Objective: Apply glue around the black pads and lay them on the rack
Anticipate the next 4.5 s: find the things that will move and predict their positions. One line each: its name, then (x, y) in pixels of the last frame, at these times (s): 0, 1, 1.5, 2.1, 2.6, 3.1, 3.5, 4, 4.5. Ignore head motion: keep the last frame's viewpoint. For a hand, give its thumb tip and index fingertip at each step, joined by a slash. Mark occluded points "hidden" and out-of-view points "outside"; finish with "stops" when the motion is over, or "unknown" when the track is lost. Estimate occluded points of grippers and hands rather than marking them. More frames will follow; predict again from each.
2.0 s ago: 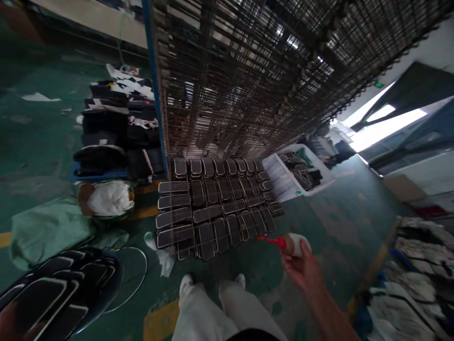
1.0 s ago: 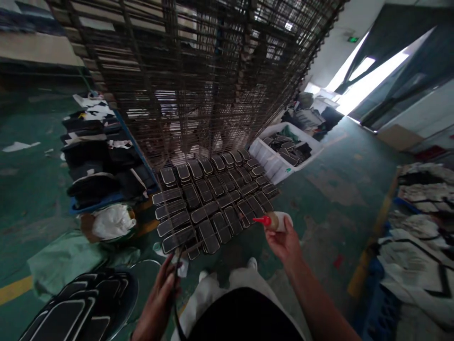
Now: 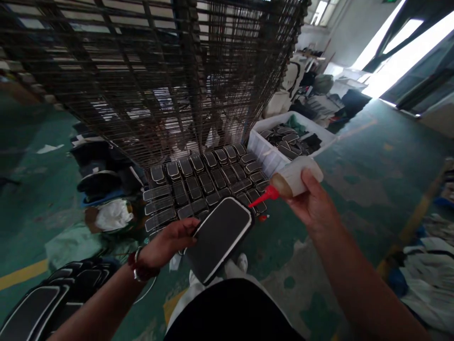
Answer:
glue bottle with red nozzle: (292, 179) (275, 188) (282, 194) (273, 190) (279, 197) (287, 192) (284, 195) (276, 207) (268, 220)
black pad with white border: (219, 240) (211, 262) (208, 253) (211, 256) (206, 244) (213, 236) (213, 240) (210, 244) (206, 244)
left hand: (201, 242)/(207, 232) (185, 259)/(196, 251) (182, 251)/(192, 243) (185, 252)/(196, 245) (183, 242)/(190, 235) (198, 244)/(203, 231) (200, 246)/(204, 231) (198, 244)/(201, 228) (197, 236)/(201, 224)
right hand: (304, 169)/(298, 167) (282, 179)/(278, 179) (289, 187)/(285, 186) (279, 181)/(275, 182) (285, 190)/(280, 190) (295, 186)/(290, 185) (292, 188)/(288, 187) (284, 200)/(280, 198) (276, 218)/(273, 213)

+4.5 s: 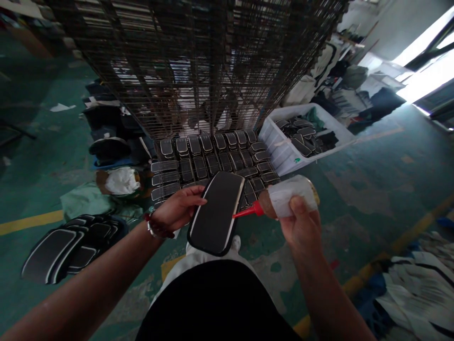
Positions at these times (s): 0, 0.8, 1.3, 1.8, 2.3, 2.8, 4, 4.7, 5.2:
glue bottle with red nozzle: (285, 198) (279, 194) (284, 188) (274, 196) (261, 199) (240, 211) (284, 188) (303, 164) (299, 170)
black pad with white border: (217, 212) (210, 193) (214, 186) (213, 185) (207, 182) (225, 181) (220, 190) (221, 200) (221, 198)
left hand: (210, 203)/(214, 193) (198, 188)/(205, 176) (200, 189)/(204, 176) (200, 189)/(203, 177) (196, 187)/(195, 178) (229, 192)/(230, 194) (203, 205)/(209, 192) (201, 214)/(210, 200) (202, 212)/(209, 200)
right hand: (295, 196)/(291, 192) (285, 193)/(284, 181) (288, 188)/(292, 175) (279, 197)/(285, 181) (273, 195)/(265, 190) (252, 205)/(244, 199) (295, 175)/(284, 172) (313, 157)/(308, 157) (307, 163)/(304, 163)

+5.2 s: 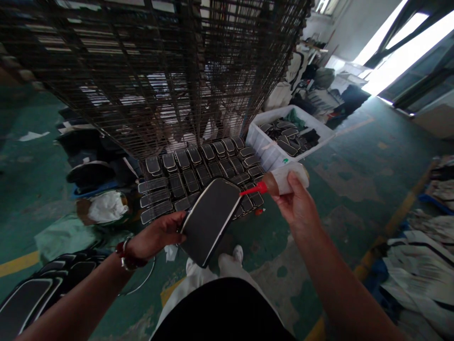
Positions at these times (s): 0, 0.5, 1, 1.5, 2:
glue bottle with red nozzle: (284, 180) (276, 190) (266, 202) (261, 214) (259, 218)
black pad with white border: (211, 221) (209, 222) (205, 223) (202, 222) (196, 216)
left hand: (190, 241)/(198, 224) (192, 240)/(197, 224) (192, 235)/(198, 217) (191, 227)/(200, 211) (188, 221)/(195, 206)
right hand: (291, 172)/(288, 172) (282, 185)/(280, 183) (272, 197)/(270, 195) (264, 218)/(268, 198) (261, 223)/(267, 202)

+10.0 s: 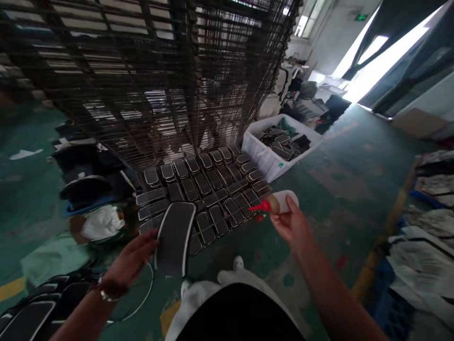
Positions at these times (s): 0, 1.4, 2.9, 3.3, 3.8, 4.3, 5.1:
glue bottle with red nozzle: (281, 203) (287, 173) (278, 176) (282, 177) stops
black pad with white border: hidden (228, 245) (222, 232) (219, 218) stops
right hand: (285, 196)/(283, 196) (297, 163)/(287, 167) (284, 165)/(277, 170) (290, 167)/(282, 170) (293, 161)/(287, 164) (290, 165)/(285, 167) (292, 165)/(287, 166)

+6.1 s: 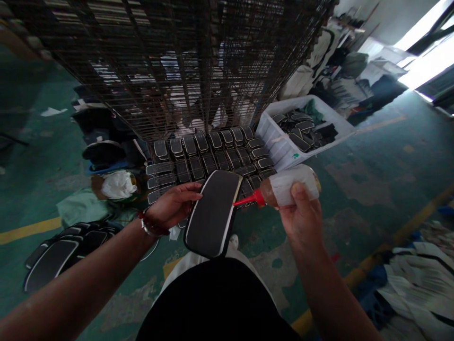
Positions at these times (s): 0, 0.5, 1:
glue bottle with red nozzle: (287, 188) (277, 197) (279, 196)
black pad with white border: (213, 213) (208, 208) (205, 199)
left hand: (204, 197)/(208, 190) (199, 194)/(203, 187) (190, 190)/(195, 183)
right hand: (297, 183)/(292, 179) (284, 198)/(282, 186) (286, 200)/(288, 181)

